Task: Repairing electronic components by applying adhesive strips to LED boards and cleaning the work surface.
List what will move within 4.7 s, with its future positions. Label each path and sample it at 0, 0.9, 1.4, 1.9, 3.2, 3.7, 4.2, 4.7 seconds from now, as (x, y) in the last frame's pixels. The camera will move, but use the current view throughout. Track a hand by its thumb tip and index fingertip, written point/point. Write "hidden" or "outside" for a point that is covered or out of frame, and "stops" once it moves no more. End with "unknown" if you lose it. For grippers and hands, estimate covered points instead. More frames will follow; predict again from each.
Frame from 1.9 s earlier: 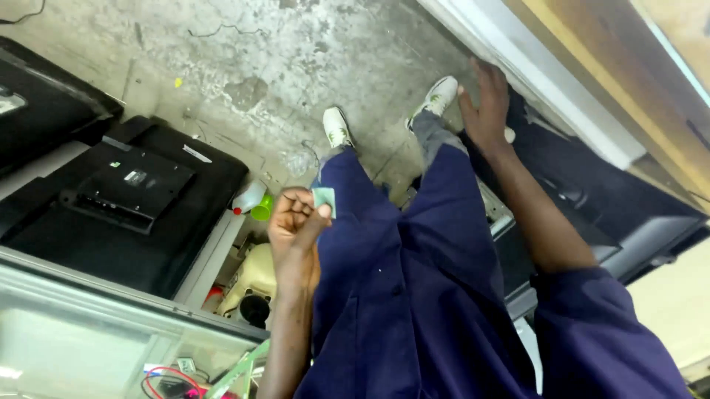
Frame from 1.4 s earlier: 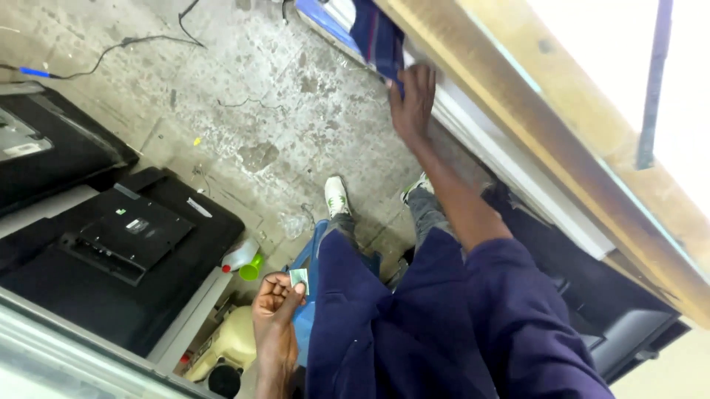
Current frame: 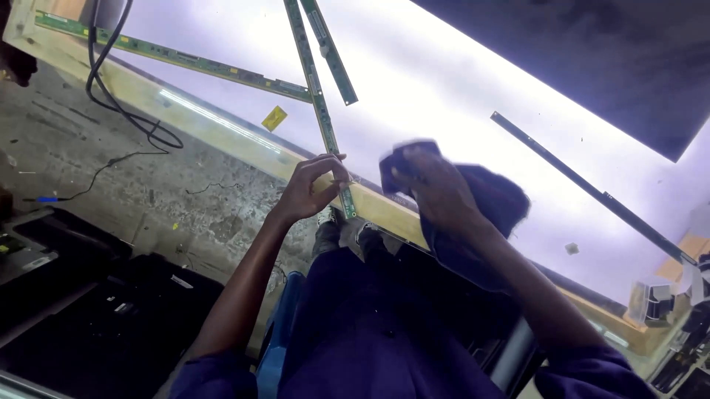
small yellow flex film strip: hidden hidden hidden hidden hidden hidden (391, 178) (418, 151)
dark blue cloth: (468, 211) (499, 207) (502, 212) (463, 181) (434, 287) hidden hidden hidden
small white cotton pad: (572, 248) (572, 248) (572, 248) (572, 248) (572, 248) (572, 248) (585, 250) (587, 277)
left hand: (346, 182)/(348, 180) (356, 178)/(352, 178) (359, 178)/(353, 175) (356, 175)/(350, 172) (345, 182)/(336, 173) (348, 182)/(337, 170) (410, 193)/(411, 178) (542, 251)/(554, 247)
right hand: (395, 154)/(373, 136) (465, 160)/(475, 136) (485, 156)/(499, 134) (430, 134)/(442, 103) (430, 281)/(440, 285) (405, 256)/(392, 263) (584, 258)/(598, 251) (622, 299)/(614, 285)

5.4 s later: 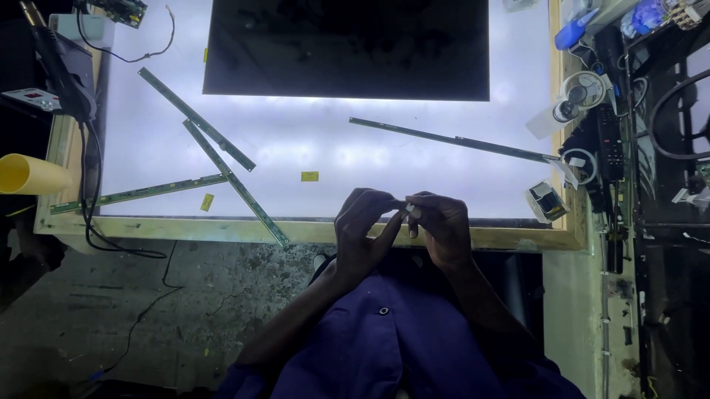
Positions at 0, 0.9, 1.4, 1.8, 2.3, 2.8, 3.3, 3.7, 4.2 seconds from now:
small white cotton pad: (413, 209) (383, 216) (313, 237) (295, 233) (279, 232) (300, 239) (368, 213) (460, 179) hidden
left hand: (405, 208)/(402, 204) (369, 230)/(363, 222) (268, 277)/(269, 273) (220, 299)/(221, 300) (162, 320)/(158, 319) (157, 336)/(148, 332) (190, 304)/(193, 299) (251, 270)/(258, 264) (296, 251)/(302, 246)
right hand: (411, 209)/(408, 201) (380, 225)/(379, 215) (302, 246)/(302, 246) (303, 242)/(286, 232) (277, 243)/(270, 236) (287, 235)/(283, 241) (320, 227)/(321, 222) (456, 179)/(457, 185) (596, 112)/(597, 116)

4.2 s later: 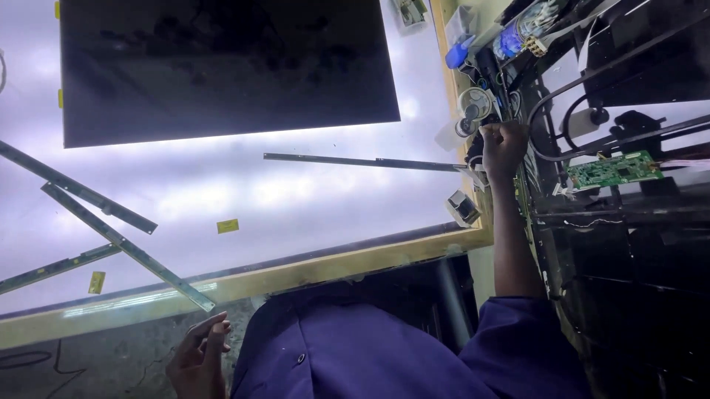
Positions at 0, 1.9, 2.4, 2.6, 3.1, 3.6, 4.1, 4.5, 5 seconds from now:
small yellow flex film strip: (227, 226) (227, 226) (227, 226) (227, 226) (227, 226) (234, 227) (233, 214) (241, 218) (239, 215)
small white cotton pad: hidden hidden hidden hidden hidden (242, 205) (244, 209) (238, 212) (227, 216)
left hand: (216, 325)/(223, 317) (227, 342)/(231, 330) (228, 336)/(234, 331) (207, 335)/(217, 323) (239, 301)/(250, 295) (198, 247)/(205, 238) (203, 210)/(203, 207) (203, 227)/(214, 212) (203, 226)/(209, 219)

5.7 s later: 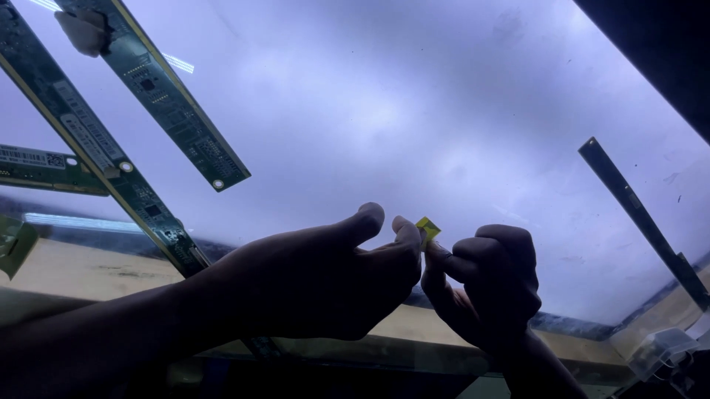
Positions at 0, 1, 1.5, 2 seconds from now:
left hand: (386, 278)/(398, 248) (381, 270)/(406, 242) (381, 271)/(392, 247) (374, 268)/(386, 248)
right hand: (434, 243)/(438, 257) (437, 246)/(440, 257) (440, 239)/(442, 254) (451, 244)/(452, 256)

